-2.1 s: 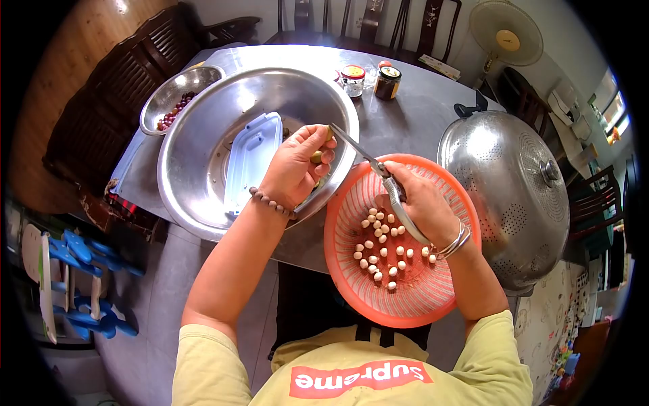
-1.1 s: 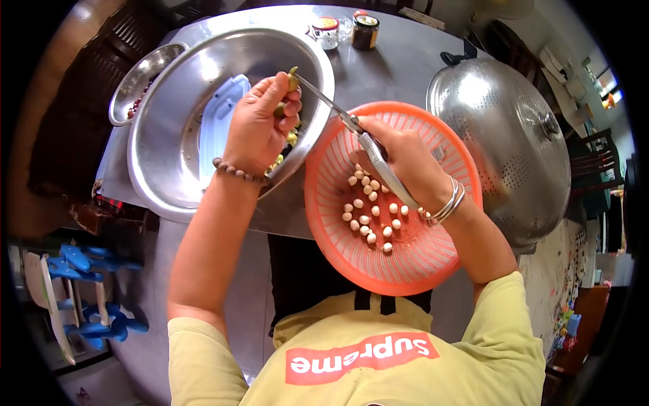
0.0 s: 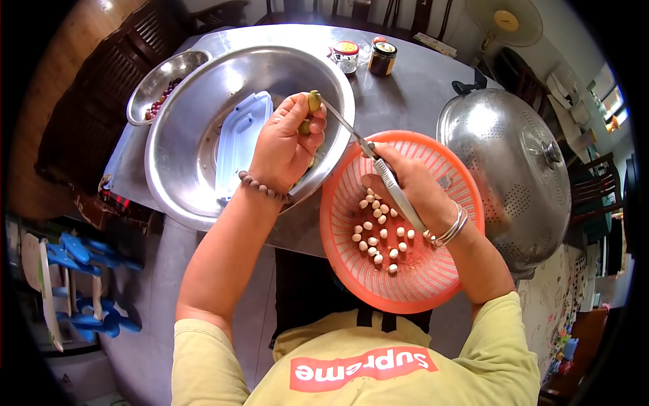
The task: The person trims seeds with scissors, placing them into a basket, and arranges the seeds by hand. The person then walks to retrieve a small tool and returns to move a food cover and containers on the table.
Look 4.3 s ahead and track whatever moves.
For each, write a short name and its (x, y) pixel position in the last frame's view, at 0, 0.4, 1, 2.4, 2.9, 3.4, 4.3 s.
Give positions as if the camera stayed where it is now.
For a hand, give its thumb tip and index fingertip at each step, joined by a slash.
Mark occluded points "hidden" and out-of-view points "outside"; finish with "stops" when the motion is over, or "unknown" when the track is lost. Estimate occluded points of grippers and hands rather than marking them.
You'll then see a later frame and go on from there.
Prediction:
left hand: (299, 97)/(312, 100) (296, 96)/(314, 96) (300, 96)/(315, 97) (310, 102)/(315, 97) (317, 105)/(320, 99) (312, 104)/(321, 93) (317, 108)/(321, 96)
right hand: (366, 182)/(367, 155) (366, 186)/(366, 163) (375, 173)/(377, 145) (376, 174)/(378, 147) (374, 182)/(375, 152) (372, 186)/(368, 165) (374, 177)/(378, 147)

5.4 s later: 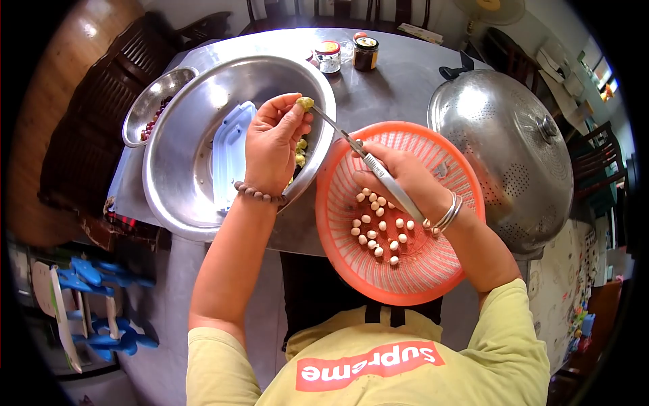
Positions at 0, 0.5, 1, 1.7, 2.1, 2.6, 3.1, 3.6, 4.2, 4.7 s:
grey-handled metal scissors: (359, 150) (356, 149) (360, 145) (351, 155) (394, 130) (387, 126) (367, 149) (366, 148) (361, 148) (354, 144)
left hand: (298, 107)/(301, 96) (299, 107)/(298, 104) (288, 102)/(291, 96) (299, 107)/(297, 108) (319, 123)/(324, 120) (301, 125)/(301, 118) (290, 116)/(295, 105) (289, 113)/(293, 106) (291, 111)/(301, 110) (280, 109)/(289, 109)
right hand: (358, 178)/(353, 165) (363, 178)/(353, 174) (365, 165)/(380, 188) (359, 189)/(358, 162) (392, 163)/(391, 141) (382, 160)/(380, 138) (368, 179)/(367, 146) (370, 177)/(369, 144) (369, 171)/(361, 143) (365, 169)/(357, 143)

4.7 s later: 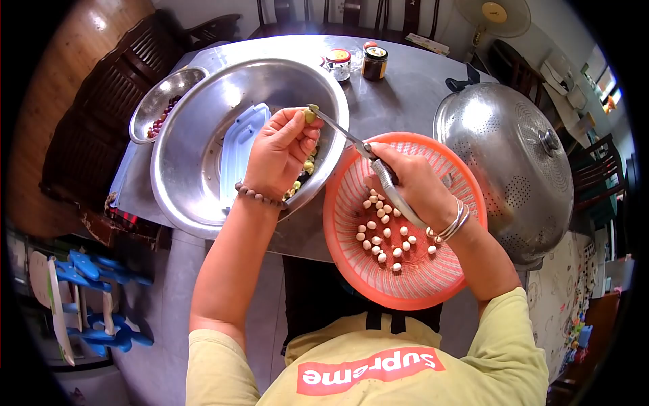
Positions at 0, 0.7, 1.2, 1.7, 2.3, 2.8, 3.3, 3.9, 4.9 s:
grey-handled metal scissors: (366, 151) (363, 152) (363, 155) (362, 155) (363, 154) (364, 161) (364, 157) (366, 166) (356, 168)
left hand: (296, 114)/(305, 114) (292, 115)/(295, 107) (297, 115)/(300, 107) (291, 113)/(297, 104) (296, 113)/(300, 107) (300, 116)/(304, 110) (299, 115)/(305, 105) (308, 117)/(312, 109) (289, 105)/(291, 107)
right hand: (376, 176)/(369, 150) (364, 186)/(364, 160) (366, 183)/(365, 154) (360, 193)/(353, 170) (366, 182)/(367, 148) (366, 190)/(365, 165) (362, 190)/(359, 170) (363, 191)/(360, 180) (357, 195)/(356, 192)

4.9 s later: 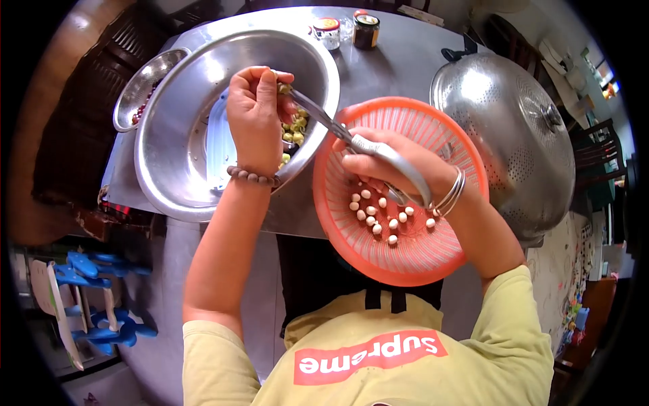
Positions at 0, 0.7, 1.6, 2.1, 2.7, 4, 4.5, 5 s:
grey-handled metal scissors: (344, 134) (458, 119) (530, 207) (520, 208) (515, 215) (513, 217) stops
green lotus seed: (279, 83) (261, 79) hidden hidden hidden hidden hidden hidden
left hand: (267, 71)/(270, 73) (255, 73)/(258, 70) (411, 198)/(421, 193) (362, 167)/(373, 159) (362, 201)/(360, 197) (377, 179)/(373, 176) (384, 178)/(382, 176) (404, 246)/(409, 237)
right hand: (345, 163)/(344, 160) (449, 151)/(440, 128) (520, 216)/(519, 202) (510, 216)/(509, 203) (506, 224)/(505, 210) (502, 227)/(505, 212) (501, 226)/(502, 213) (499, 229)/(500, 216)

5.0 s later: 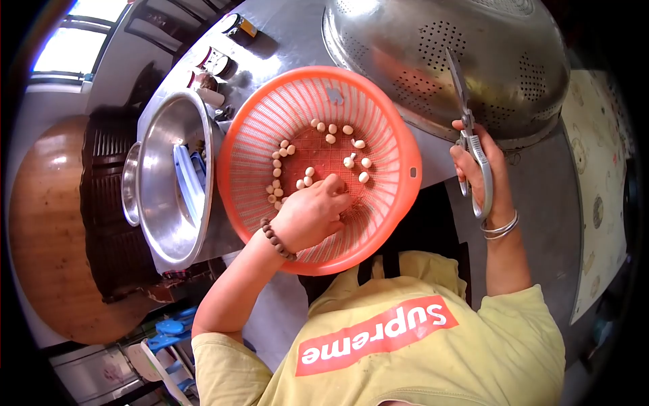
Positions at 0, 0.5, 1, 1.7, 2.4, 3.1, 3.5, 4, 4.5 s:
grey-handled metal scissors: (469, 127) (472, 135) (470, 138) (468, 128) (355, 48) (297, 63) (382, 18) outside (226, 13)
orange plastic colander basket: (319, 171) (319, 171) (319, 171) (319, 171) (319, 171) (312, 174) (321, 177) (199, 160) (203, 168)
left hand: (340, 220)/(340, 209) (295, 188)/(302, 179) (358, 189)/(359, 185) (316, 216)/(321, 189) (301, 306)/(304, 304) (282, 273)/(293, 260) (240, 268)/(256, 255) (124, 243)/(130, 229) (142, 222)/(143, 207)
right hand: (452, 150)/(454, 128) (455, 159)/(456, 137) (454, 161)/(455, 139) (453, 150)/(453, 131) (351, 83)/(352, 42) (301, 91)/(299, 68) (378, 44)/(359, 26) (266, 16)/outside (220, 59)/(230, 32)

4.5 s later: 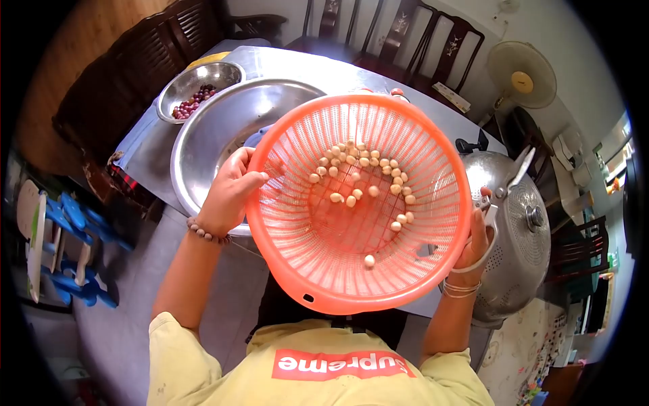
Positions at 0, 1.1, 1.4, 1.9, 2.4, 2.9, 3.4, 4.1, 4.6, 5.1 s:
grey-handled metal scissors: (497, 200) (472, 214) (471, 216) (472, 215) (473, 216) (473, 216) (474, 216) (474, 221) stops
orange plastic colander basket: (359, 204) (348, 204) (348, 206) (347, 208) (346, 210) stops
left hand: (265, 170)/(268, 155) (312, 158)/(317, 158) (318, 165)/(321, 160) (321, 188)/(322, 181) (318, 184)/(321, 178) (334, 194)/(336, 191) (343, 196)/(343, 195) (382, 177)/(377, 180) (361, 194)/(357, 193) (387, 209)/(383, 211)
right hand: (477, 211)/(477, 191) (445, 224)/(457, 207) (445, 225)/(456, 208) (446, 225)/(455, 208) (447, 226)/(458, 208) (447, 225)/(458, 207) (448, 226)/(459, 208) (447, 228)/(459, 211) stops

